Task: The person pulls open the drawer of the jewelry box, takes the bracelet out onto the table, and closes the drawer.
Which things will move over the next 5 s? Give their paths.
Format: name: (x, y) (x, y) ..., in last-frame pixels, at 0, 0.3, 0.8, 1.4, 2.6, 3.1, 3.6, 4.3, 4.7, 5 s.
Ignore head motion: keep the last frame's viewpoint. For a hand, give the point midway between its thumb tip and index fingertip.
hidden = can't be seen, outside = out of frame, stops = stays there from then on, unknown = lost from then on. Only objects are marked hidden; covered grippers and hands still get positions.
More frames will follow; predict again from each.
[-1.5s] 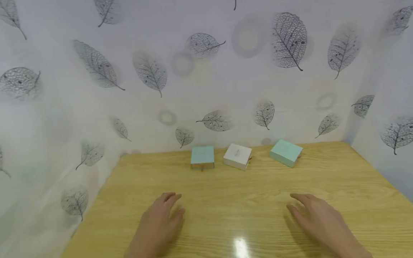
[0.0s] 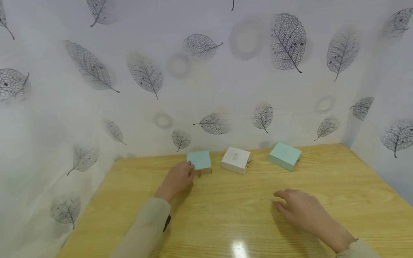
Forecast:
light blue jewelry box with sliding drawer: (199, 161) (199, 171) (200, 176) (200, 190) (208, 202) (218, 205) (221, 205) stops
left hand: (192, 176) (189, 181) (197, 179) (198, 195) (210, 205) (221, 209) (222, 209) (222, 209) (223, 209) (224, 212)
right hand: (273, 202) (274, 203) (273, 202) (269, 205) (254, 201) (237, 201) (234, 204) (233, 203) (236, 201) (237, 203)

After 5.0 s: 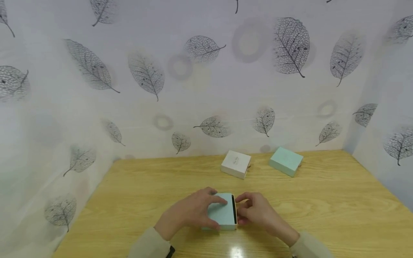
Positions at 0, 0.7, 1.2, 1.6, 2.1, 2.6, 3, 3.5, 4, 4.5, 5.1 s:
right hand: (237, 208) (239, 205) (244, 205) (246, 205) (249, 205) (251, 205) (252, 205) (255, 205) (256, 205) (259, 206) (261, 206)

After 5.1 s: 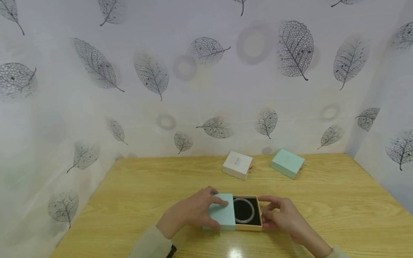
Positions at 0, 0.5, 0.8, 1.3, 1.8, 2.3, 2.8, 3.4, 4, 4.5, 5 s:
pale translucent bangle bracelet: (243, 211) (243, 211) (243, 211) (243, 211) (243, 211) (243, 211) (247, 211) (250, 214) stops
right hand: (262, 207) (267, 208) (269, 209) (268, 209) (267, 205) (258, 209) (255, 211) (255, 212) (255, 212) (256, 211) (256, 205)

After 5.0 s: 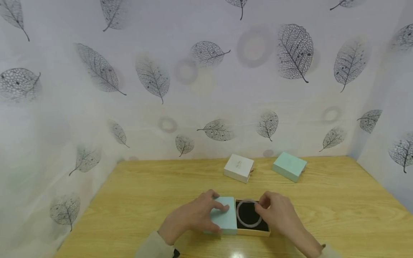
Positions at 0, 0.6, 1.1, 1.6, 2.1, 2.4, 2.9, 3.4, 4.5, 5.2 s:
pale translucent bangle bracelet: (249, 214) (249, 212) (249, 212) (250, 212) (252, 211) (253, 210) (255, 210) (258, 209) (264, 208) (271, 206)
right hand: (257, 208) (255, 204) (255, 205) (257, 205) (259, 205) (261, 204) (264, 203) (267, 203) (274, 203) (281, 202)

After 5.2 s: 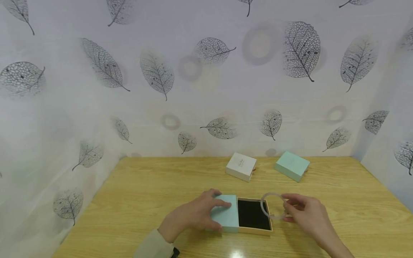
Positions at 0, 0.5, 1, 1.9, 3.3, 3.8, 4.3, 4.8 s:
pale translucent bangle bracelet: (274, 206) (279, 204) (285, 203) (299, 201) (309, 204) stops
right hand: (284, 201) (291, 201) (296, 199) (308, 196) (315, 195) (281, 206) (275, 210) (275, 210)

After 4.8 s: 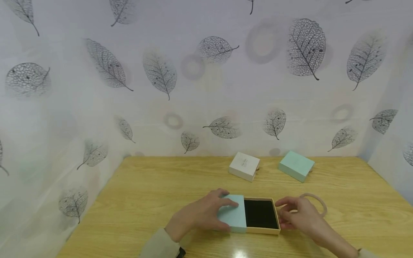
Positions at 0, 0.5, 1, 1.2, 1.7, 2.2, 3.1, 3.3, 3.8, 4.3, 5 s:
right hand: (278, 210) (278, 207) (274, 208) (274, 209) (273, 209) (271, 209) (269, 209) (268, 210) (265, 209) (264, 209) (261, 209)

